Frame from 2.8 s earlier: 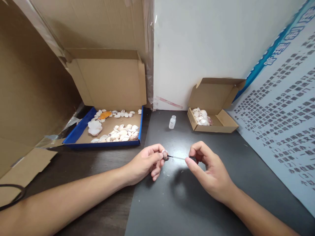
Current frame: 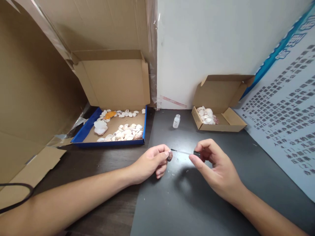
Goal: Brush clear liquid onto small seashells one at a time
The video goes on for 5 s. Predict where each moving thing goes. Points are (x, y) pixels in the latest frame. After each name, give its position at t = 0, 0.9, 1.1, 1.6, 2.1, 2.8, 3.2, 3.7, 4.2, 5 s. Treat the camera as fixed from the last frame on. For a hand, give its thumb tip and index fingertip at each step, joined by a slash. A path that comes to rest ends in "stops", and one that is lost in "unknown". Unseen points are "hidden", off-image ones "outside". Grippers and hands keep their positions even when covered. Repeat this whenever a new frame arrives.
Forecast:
black-capped applicator brush: (188, 153) (190, 156) (190, 154) (187, 155) (186, 158) (188, 153) (188, 156) (189, 151) (186, 112) (181, 112)
right hand: (190, 155)/(195, 155) (192, 156)/(197, 156) (191, 156)/(196, 157) (189, 157)/(195, 157) (189, 158)/(194, 158) (190, 155)/(196, 156) (189, 157)/(194, 157) (190, 153)/(194, 152) (187, 114)/(186, 110) (179, 110)/(178, 106)

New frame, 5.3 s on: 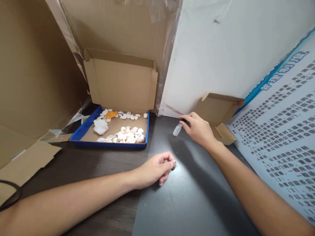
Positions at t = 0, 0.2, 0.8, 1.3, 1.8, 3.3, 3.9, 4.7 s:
black-capped applicator brush: (182, 123) (183, 123) (185, 120) (197, 131) (191, 156) (190, 160) stops
right hand: (181, 122)/(179, 118) (182, 120)/(181, 116) (186, 118)/(183, 114) (200, 128)/(197, 127) (196, 156)/(193, 153) (195, 161)/(193, 158) stops

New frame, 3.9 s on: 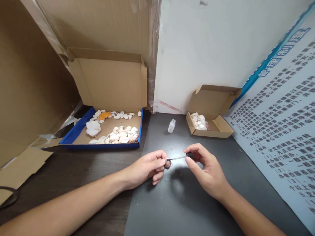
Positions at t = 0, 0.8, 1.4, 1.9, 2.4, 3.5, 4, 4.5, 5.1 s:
black-capped applicator brush: (183, 157) (184, 157) (185, 159) (185, 162) (185, 159) (185, 162) (182, 164) (186, 164) (181, 162)
right hand: (187, 156)/(186, 154) (187, 156)/(186, 156) (184, 152)/(189, 159) (184, 154)/(188, 160) (183, 155)/(189, 160) (185, 158)/(189, 164) (183, 161)/(187, 165) (184, 160)/(189, 166) (181, 163)/(184, 164)

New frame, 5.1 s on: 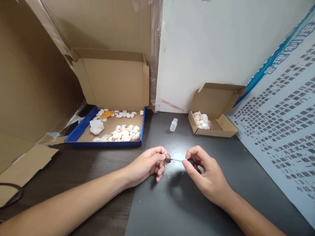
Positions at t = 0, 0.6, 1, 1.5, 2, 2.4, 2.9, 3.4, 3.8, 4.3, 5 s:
left hand: (169, 155)/(168, 159) (168, 154)/(166, 157) (166, 156)/(164, 158) stops
right hand: (183, 161)/(187, 163) (185, 160)/(189, 163) (185, 161)/(187, 163) (184, 164)/(186, 166) (182, 163)/(186, 166) (182, 162)/(186, 169) (184, 157)/(188, 166) (185, 161)/(189, 167) (183, 164)/(187, 169) (183, 165)/(188, 169) (183, 166)/(188, 172)

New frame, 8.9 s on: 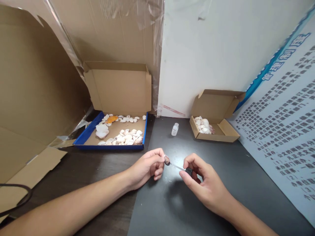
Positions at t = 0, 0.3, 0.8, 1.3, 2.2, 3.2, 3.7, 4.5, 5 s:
small brownish seashell: (167, 160) (167, 161) (167, 161) (167, 160) (126, 131) hidden hidden hidden hidden
black-capped applicator brush: (182, 168) (182, 169) (183, 168) (182, 169) (179, 169) (179, 165) (191, 152) (205, 141) (204, 143)
small clear glass bottle: (175, 130) (175, 130) (175, 130) (175, 130) (175, 130) (175, 130) (175, 130) (179, 138) (183, 146)
left hand: (166, 160)/(163, 161) (166, 161)/(163, 161) (166, 161)/(163, 162) (167, 160)/(165, 161) (127, 133)/(124, 135) (131, 120)/(129, 119) (165, 128)/(165, 129) (183, 140)/(178, 138) (187, 148)/(181, 144)
right hand: (182, 170)/(186, 173) (181, 172)/(185, 172) (183, 171)/(185, 173) (183, 173)/(184, 173) (181, 174)/(182, 176) (182, 170)/(182, 170) (192, 154)/(199, 156) (208, 141)/(210, 139) (205, 144)/(207, 140)

